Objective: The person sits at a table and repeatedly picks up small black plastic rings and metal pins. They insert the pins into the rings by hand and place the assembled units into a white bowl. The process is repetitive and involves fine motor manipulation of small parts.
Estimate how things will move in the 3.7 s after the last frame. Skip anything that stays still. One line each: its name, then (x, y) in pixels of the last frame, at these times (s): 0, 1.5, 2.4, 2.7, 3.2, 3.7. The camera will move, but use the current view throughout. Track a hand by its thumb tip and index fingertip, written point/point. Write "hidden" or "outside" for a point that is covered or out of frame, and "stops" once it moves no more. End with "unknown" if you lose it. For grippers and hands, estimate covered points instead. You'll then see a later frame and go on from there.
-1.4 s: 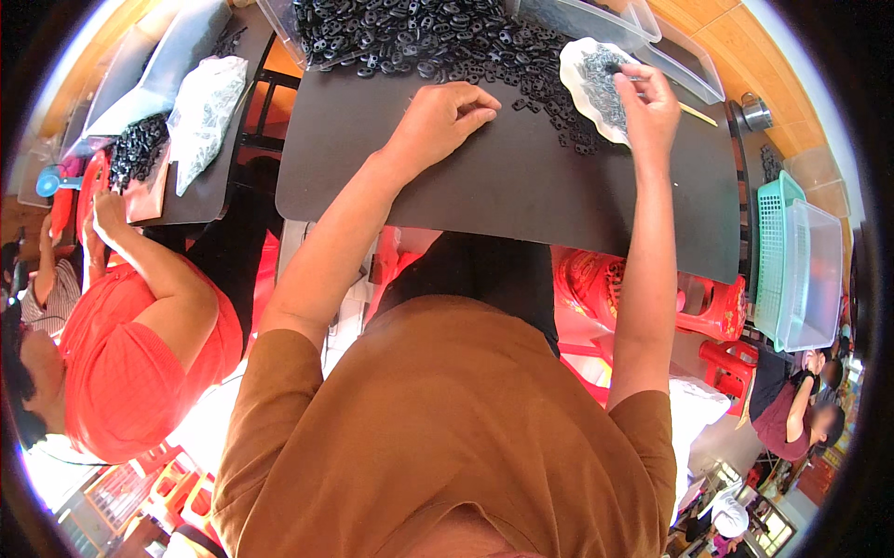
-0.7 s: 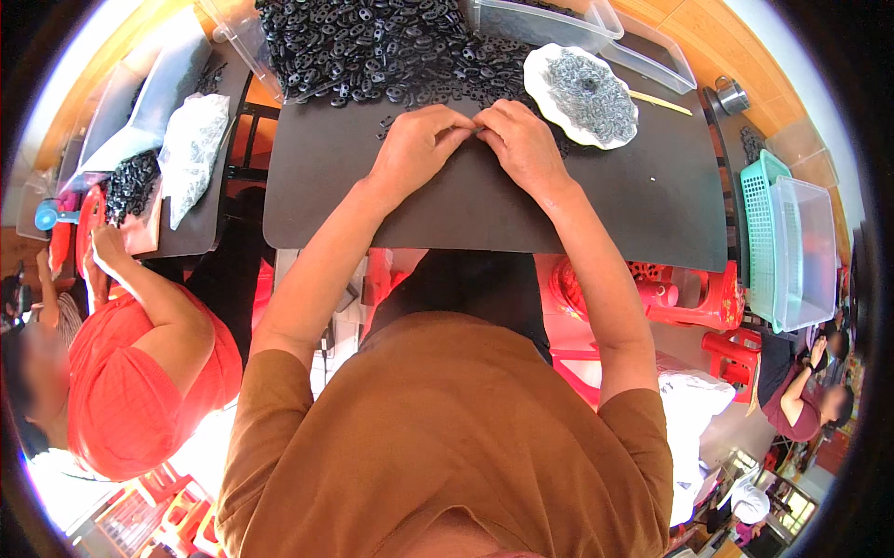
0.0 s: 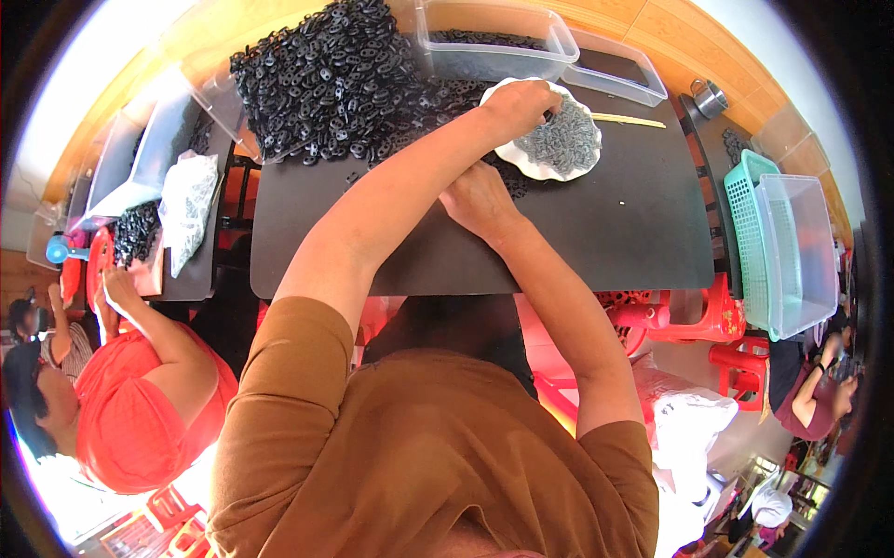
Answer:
left hand: (541, 121)/(550, 112) (525, 127)/(528, 122) (527, 121)/(525, 121) (529, 121)/(525, 121) (467, 130)/(471, 135) (465, 138)/(469, 142)
right hand: (436, 182)/(433, 165) (435, 183)/(412, 169) (429, 183)/(417, 166) (431, 182)/(419, 168) (471, 141)/(474, 122) (475, 145)/(477, 139)

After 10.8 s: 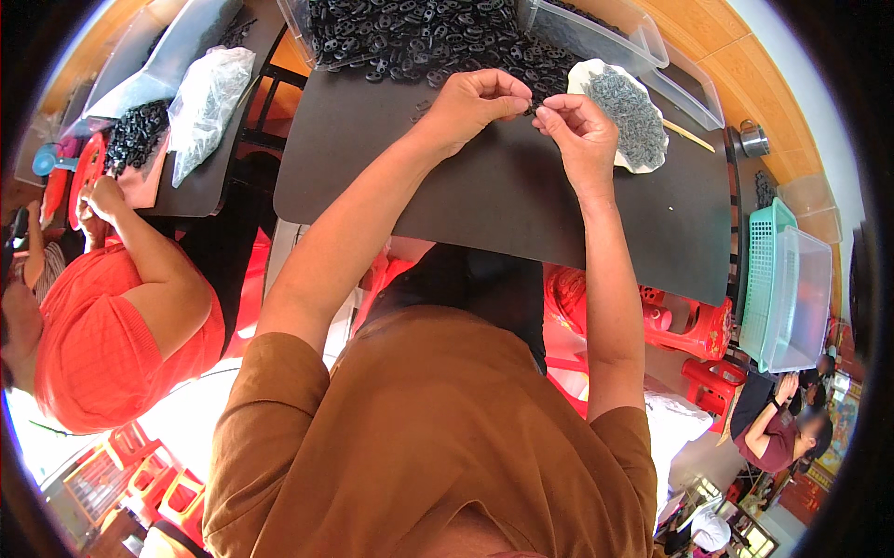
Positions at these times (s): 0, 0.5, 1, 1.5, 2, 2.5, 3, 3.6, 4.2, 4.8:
small black plastic ring: (534, 109) (535, 108) (535, 108) (536, 107) (536, 107) (534, 108) (531, 109) (526, 106) (499, 123) (502, 118)
small metal pin: (531, 103) (532, 104) (534, 105) hidden hidden hidden hidden hidden (496, 119) (499, 115)
left hand: (523, 105)/(526, 97) (524, 108)/(527, 101) (525, 106)/(526, 100) (525, 110)/(527, 100) (523, 103)/(528, 96) (525, 102)/(528, 94) (525, 109)/(525, 102) (472, 71)/(480, 63) (459, 117)/(462, 103) (464, 118)/(469, 105)

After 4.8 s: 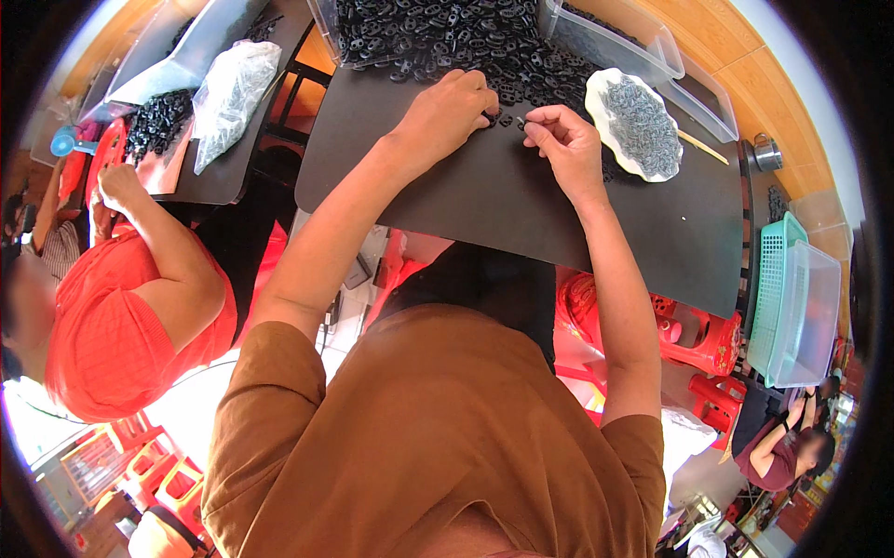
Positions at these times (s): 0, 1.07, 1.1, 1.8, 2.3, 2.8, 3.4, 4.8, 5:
small black plastic ring: (492, 119) (511, 108) (510, 108) (527, 121) (520, 104) (525, 105) (528, 107) (520, 137) (522, 137)
left hand: (485, 121)/(490, 109) (502, 111)/(510, 98) (501, 111)/(511, 98) (520, 125)/(525, 118) (505, 103)/(510, 93) (511, 106)/(515, 94) (515, 110)/(518, 97) (511, 136)/(517, 128) (512, 138)/(518, 129)
right hand: (528, 127)/(526, 121) (532, 126)/(532, 120) (532, 125)/(532, 120) (538, 122)/(537, 116) (537, 120)/(537, 114) (534, 119)/(534, 114) (535, 118)/(534, 113) (524, 144)/(529, 136) (525, 143)/(528, 138)

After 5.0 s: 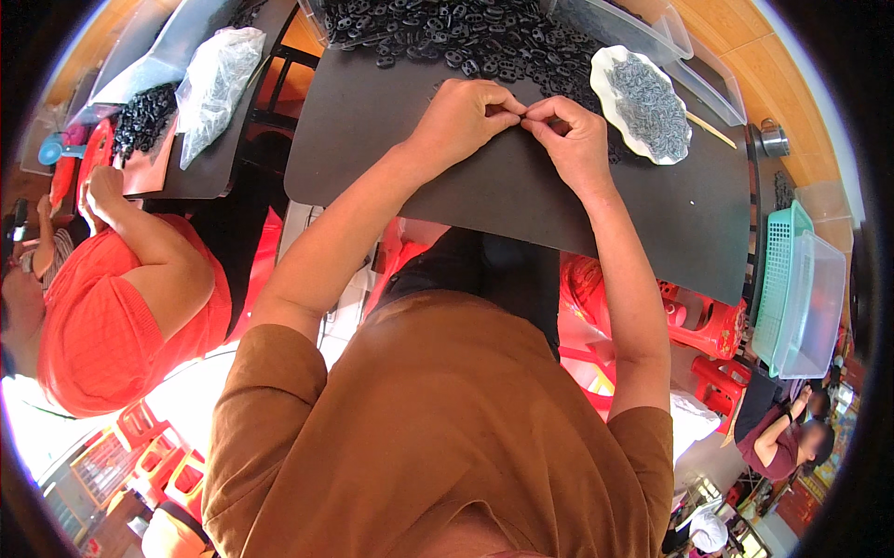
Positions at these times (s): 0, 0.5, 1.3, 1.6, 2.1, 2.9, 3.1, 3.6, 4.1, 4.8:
small black plastic ring: (524, 117) (523, 114) (521, 110) (552, 114) (641, 1) hidden hidden hidden hidden hidden
small black plastic ring: (522, 116) (521, 112) (518, 107) (551, 112) outside hidden hidden hidden hidden hidden
small black plastic ring: hidden hidden hidden (436, 98) (436, 98) (480, 86) (492, 84) (521, 78) (523, 95) (523, 85)
small metal pin: hidden hidden hidden hidden hidden hidden hidden (555, 86) (531, 91) (531, 92)
left hand: (512, 116)/(518, 107) (516, 118)/(518, 109) (501, 88)/(511, 82) (401, 81)/(406, 59) (385, 92)/(370, 55) (444, 103)/(444, 91) (438, 103)/(439, 93) (513, 85)/(513, 77) (517, 98)/(523, 88) (516, 88)/(516, 85)
right hand: (526, 122)/(528, 116) (530, 122)/(532, 121) (530, 115)/(535, 110) (558, 118)/(561, 114) (646, 12)/(645, 1) (631, 109)/(631, 104) (631, 102)/(630, 100) (565, 82)/(564, 80) (543, 88)/(540, 85) (537, 90)/(538, 87)

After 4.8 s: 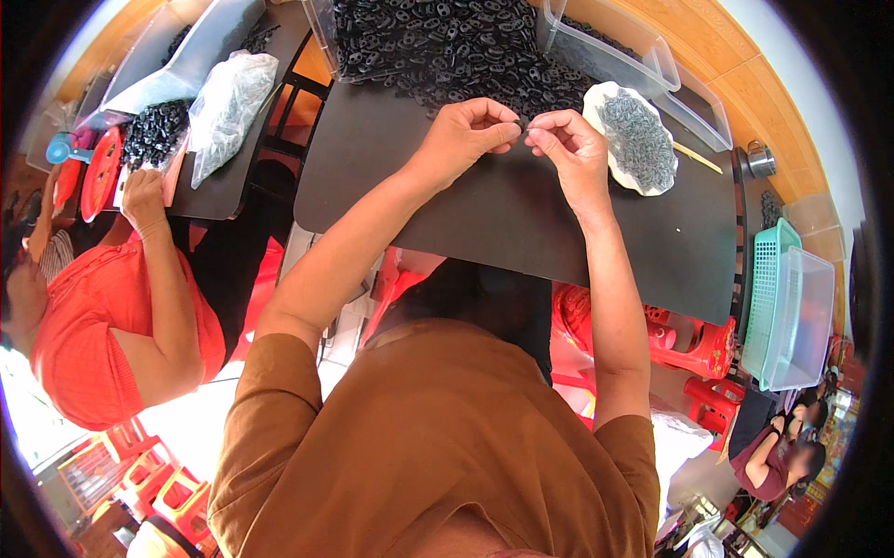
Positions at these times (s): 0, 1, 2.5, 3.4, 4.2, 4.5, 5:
small black plastic ring: (521, 124) (522, 133) (530, 128) (529, 125) (525, 131) (506, 143) (501, 151)
left hand: (515, 127)/(514, 124) (518, 135)/(515, 131) (524, 132)/(523, 134) (528, 132)/(526, 133) (483, 133)/(485, 125) (434, 124)/(437, 109) (436, 121)/(440, 106)
right hand: (534, 129)/(535, 126) (532, 132)/(534, 129) (536, 128)/(539, 122) (537, 128)/(539, 123) (530, 132)/(531, 126) (510, 146)/(509, 141) (507, 152)/(507, 144)

